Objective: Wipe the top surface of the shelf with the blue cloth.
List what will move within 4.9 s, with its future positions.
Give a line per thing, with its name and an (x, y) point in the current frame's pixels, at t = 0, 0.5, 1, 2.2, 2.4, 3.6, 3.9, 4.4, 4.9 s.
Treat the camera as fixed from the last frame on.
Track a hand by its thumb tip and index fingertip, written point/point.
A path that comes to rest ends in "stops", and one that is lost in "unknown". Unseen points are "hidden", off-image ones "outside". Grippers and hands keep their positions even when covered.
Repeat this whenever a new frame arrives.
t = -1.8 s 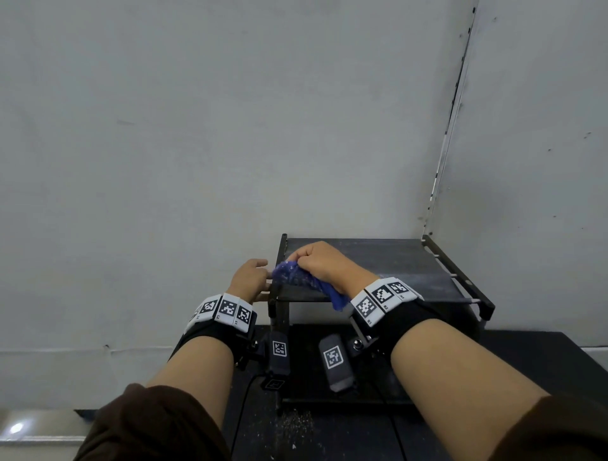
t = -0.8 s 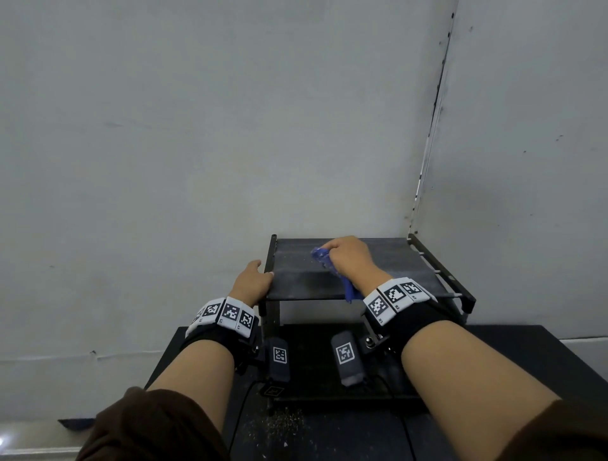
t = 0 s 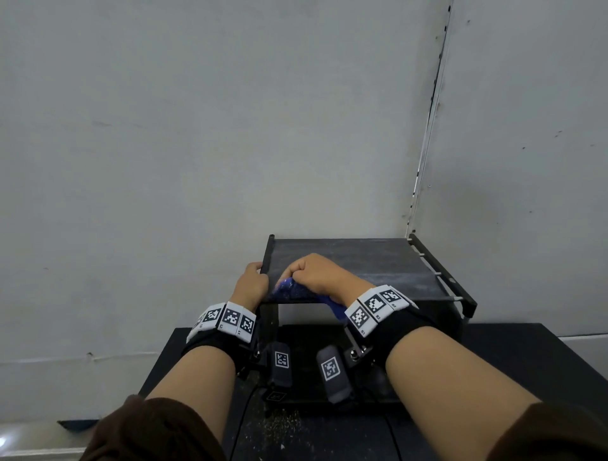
blue cloth: (299, 294) (361, 272) (330, 255) (281, 248) (285, 251) (290, 272) (302, 267) (284, 288) (286, 290)
left hand: (263, 281)/(263, 266) (268, 267)/(269, 252) (265, 267)/(269, 249) (263, 269)/(262, 246) (262, 270)/(262, 246) (262, 272)/(263, 249) (263, 270)/(261, 250) (258, 284)/(263, 260) (258, 285)/(263, 261)
right hand: (301, 277)/(280, 284) (358, 251)/(357, 248) (320, 246)/(310, 242) (288, 249)/(281, 238) (293, 244)/(274, 242) (309, 273)/(284, 269) (318, 264)/(293, 260) (297, 285)/(276, 284) (301, 286)/(280, 287)

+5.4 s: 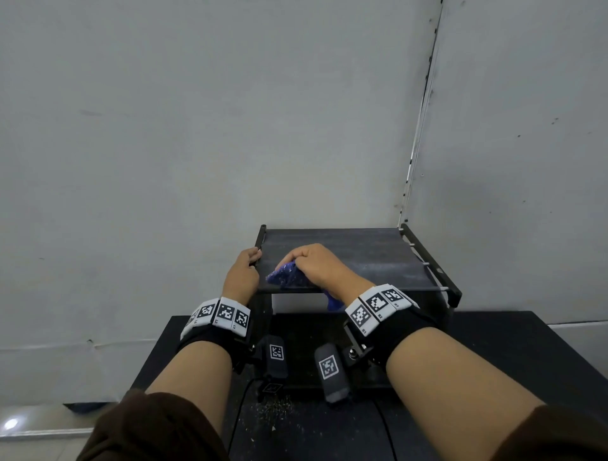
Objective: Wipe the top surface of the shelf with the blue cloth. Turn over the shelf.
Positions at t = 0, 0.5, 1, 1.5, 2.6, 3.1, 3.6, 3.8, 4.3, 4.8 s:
blue cloth: (291, 276) (300, 271) (332, 298) (352, 322) (332, 397) (346, 403) (386, 372) (387, 364) (383, 334) (391, 352)
left hand: (247, 273)/(257, 251) (248, 270)/(254, 250) (282, 300)/(288, 283) (333, 320)/(325, 305) (341, 383)/(330, 363) (359, 391)/(351, 373) (392, 363)/(387, 348) (392, 360)/(382, 340) (381, 347)/(380, 323) (398, 356)/(397, 347)
right hand: (303, 264)/(281, 269) (309, 259)/(287, 265) (345, 289)/(328, 292) (356, 323)/(356, 316) (365, 401)/(357, 397) (391, 369)/(378, 368) (462, 323)/(447, 317) (450, 311)/(436, 317) stops

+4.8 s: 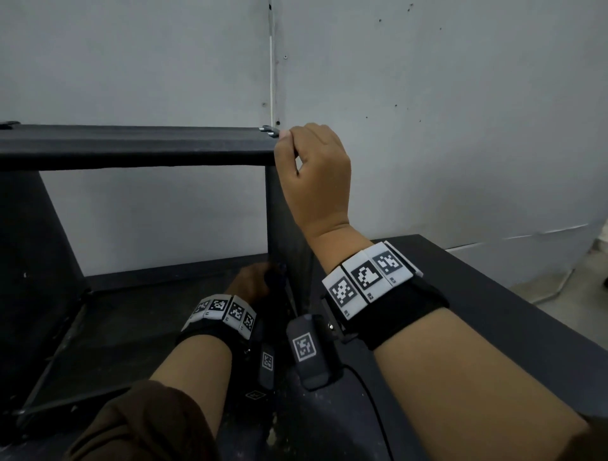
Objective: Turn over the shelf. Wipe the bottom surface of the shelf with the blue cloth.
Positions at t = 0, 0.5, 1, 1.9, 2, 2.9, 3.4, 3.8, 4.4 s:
blue cloth: (273, 279) (276, 309) (281, 311) (280, 335) (277, 345) (211, 302) (266, 319) (244, 328) (267, 357)
left hand: (280, 281)/(281, 273) (272, 315)/(287, 306) (272, 321)/(294, 303) (278, 340)/(290, 324) (270, 344)/(284, 335) (218, 289)/(207, 268) (195, 320)/(205, 309) (177, 338)/(185, 324) (182, 338)/(193, 321)
right hand: (293, 133)/(287, 159) (293, 134)/(289, 161) (286, 134)/(289, 159) (287, 131)/(289, 152) (286, 132)/(288, 155) (210, 257)/(219, 244) (273, 291)/(272, 290) (244, 330)/(251, 317) (249, 318)/(260, 310)

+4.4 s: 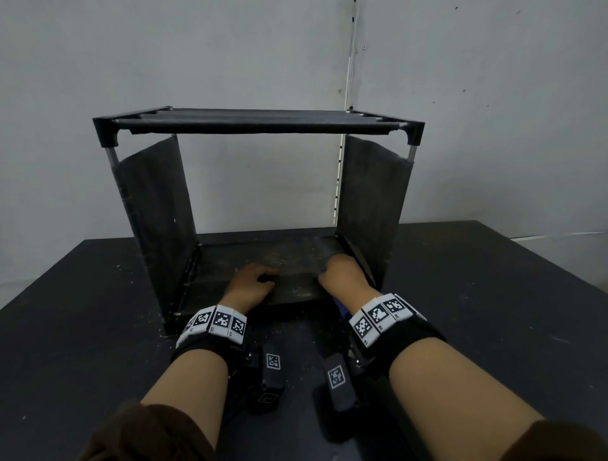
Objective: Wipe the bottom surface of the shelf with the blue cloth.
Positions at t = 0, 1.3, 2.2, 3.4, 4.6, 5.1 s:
blue cloth: (339, 304) hidden (316, 277) (284, 254) (272, 251) (281, 260)
left hand: (272, 282)/(279, 270) (276, 289)/(278, 271) (276, 287)/(278, 271) (259, 265)/(262, 256) (250, 263)/(253, 247) (251, 267)/(252, 251)
right hand: (326, 271)/(333, 267) (331, 283)/(337, 273) (308, 265)/(303, 265) (285, 256)/(273, 251) (279, 256)/(272, 253) (282, 260)/(282, 259)

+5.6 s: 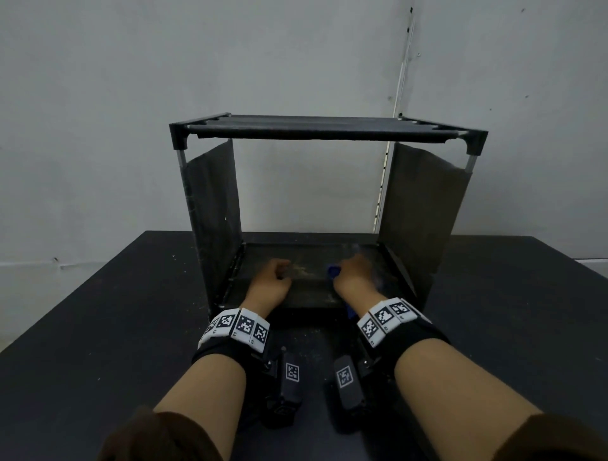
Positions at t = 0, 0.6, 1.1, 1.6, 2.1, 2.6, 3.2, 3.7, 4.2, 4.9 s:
blue cloth: (335, 275) (327, 283) (323, 288) (328, 267) (335, 291) (294, 263) (307, 261) (318, 269) (306, 258) (307, 247)
left hand: (287, 281)/(289, 264) (280, 284)/(283, 270) (273, 270)/(284, 268) (332, 257)/(323, 244) (331, 295)/(334, 280) (287, 262)/(294, 259) (307, 267)/(311, 258) (313, 275)/(316, 266) (303, 260)/(303, 257) (297, 256)/(304, 244)
right hand: (340, 274)/(346, 265) (330, 281)/(329, 279) (321, 282)/(324, 283) (330, 258)/(319, 252) (356, 276)/(344, 274) (362, 275)/(361, 276) (370, 271)/(372, 273) (374, 274)/(375, 271) (367, 270)/(370, 272) (352, 261)/(355, 260)

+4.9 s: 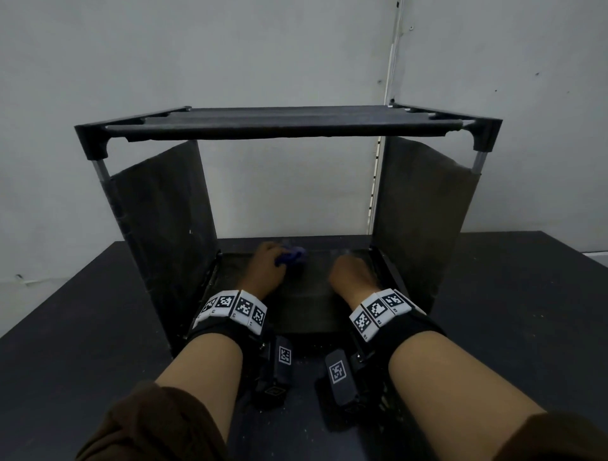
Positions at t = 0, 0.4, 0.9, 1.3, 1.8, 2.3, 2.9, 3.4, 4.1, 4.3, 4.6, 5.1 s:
blue cloth: (291, 257) (279, 256) (269, 244) (246, 257) (229, 248) (233, 249) (222, 248) (216, 259) (254, 250) (252, 259) (225, 266) (242, 271)
left hand: (279, 268)/(287, 253) (276, 273)/(272, 255) (279, 257)/(269, 221) (231, 238)/(246, 216) (163, 175)/(189, 164) (110, 97)/(130, 99) (101, 92)/(141, 128) stops
right hand: (341, 272)/(345, 269) (343, 269)/(349, 264) (266, 237)/(268, 239) (231, 222)/(230, 227) (218, 225)/(213, 209) (221, 225)/(221, 220) (219, 248)/(225, 248) (206, 270)/(212, 265) (258, 251)/(251, 243) (251, 269)/(252, 254) (223, 280)/(222, 271) (240, 278)/(235, 271)

